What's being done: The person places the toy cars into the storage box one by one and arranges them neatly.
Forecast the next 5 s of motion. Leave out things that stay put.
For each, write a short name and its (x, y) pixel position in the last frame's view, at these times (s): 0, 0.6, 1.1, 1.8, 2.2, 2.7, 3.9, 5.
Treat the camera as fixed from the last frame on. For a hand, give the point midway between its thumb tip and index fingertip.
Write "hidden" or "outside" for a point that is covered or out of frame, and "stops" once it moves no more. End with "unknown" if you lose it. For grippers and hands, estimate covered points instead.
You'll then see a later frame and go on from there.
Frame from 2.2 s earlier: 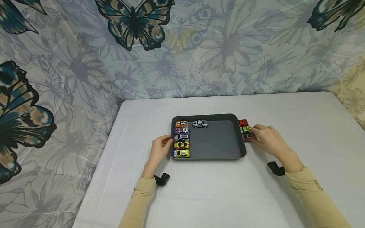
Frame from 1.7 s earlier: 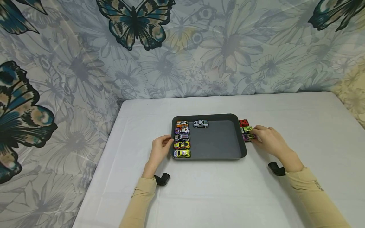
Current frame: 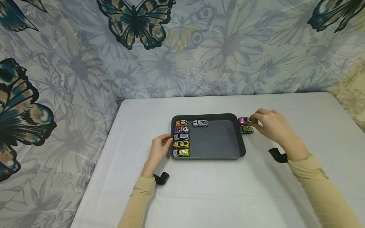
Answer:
purple and green toy car: (248, 121) (227, 122) (214, 124) (202, 129) stops
right hand: (257, 123) (236, 123) (222, 125) (210, 130) (207, 131) (207, 131) (212, 125) (248, 124)

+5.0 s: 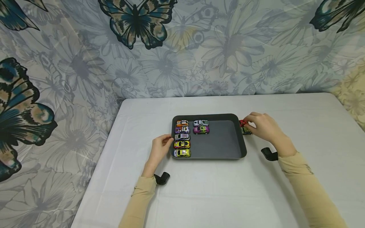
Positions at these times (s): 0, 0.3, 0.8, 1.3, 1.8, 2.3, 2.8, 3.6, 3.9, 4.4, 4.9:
lime green and white toy car: (248, 130) (248, 130) (248, 129) (248, 130) (248, 129) (251, 127) (249, 123) (227, 125) (220, 128) (209, 132) (203, 135)
right hand: (250, 125) (252, 127) (255, 129) (255, 130) (255, 131) (260, 128) (260, 124) (236, 126) (228, 129) (217, 134) (211, 138)

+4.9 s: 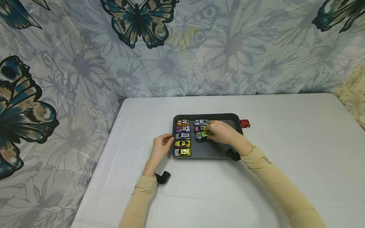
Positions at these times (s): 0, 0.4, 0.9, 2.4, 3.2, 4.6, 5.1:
right hand: (212, 137) (209, 137) (210, 138) (211, 138) (221, 128) (251, 121) (250, 122)

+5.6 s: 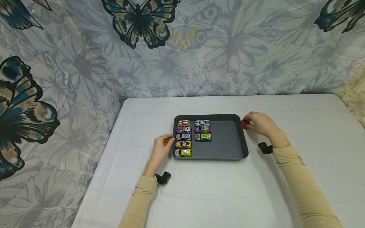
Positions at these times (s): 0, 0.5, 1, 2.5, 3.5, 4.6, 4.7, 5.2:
red toy car: (246, 124) (246, 124) (247, 123) (233, 122) (209, 142) (202, 146) stops
right hand: (251, 124) (252, 124) (255, 123) (242, 124) (218, 144) (210, 148) stops

